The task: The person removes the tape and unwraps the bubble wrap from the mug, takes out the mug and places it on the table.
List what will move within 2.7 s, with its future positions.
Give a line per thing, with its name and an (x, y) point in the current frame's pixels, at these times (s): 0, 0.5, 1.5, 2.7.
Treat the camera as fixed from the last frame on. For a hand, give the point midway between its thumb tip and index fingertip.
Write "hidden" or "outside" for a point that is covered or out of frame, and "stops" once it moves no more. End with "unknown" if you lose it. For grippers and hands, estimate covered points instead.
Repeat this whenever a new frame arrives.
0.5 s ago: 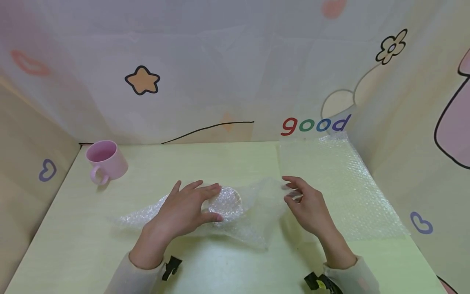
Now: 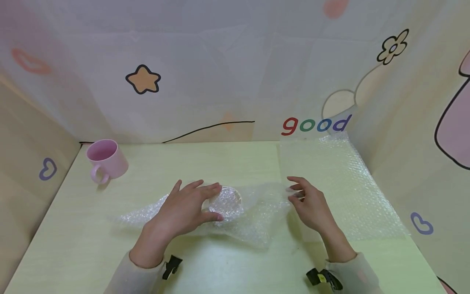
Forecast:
right hand: (287, 185) (290, 184) (263, 208) (266, 209)

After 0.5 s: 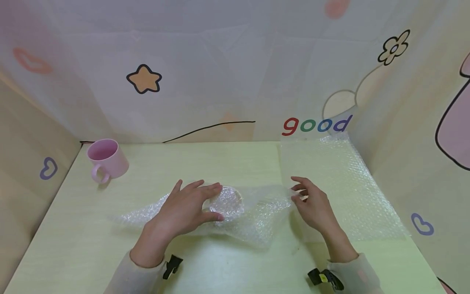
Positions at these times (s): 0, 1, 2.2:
right hand: (291, 184) (264, 208) (266, 210)

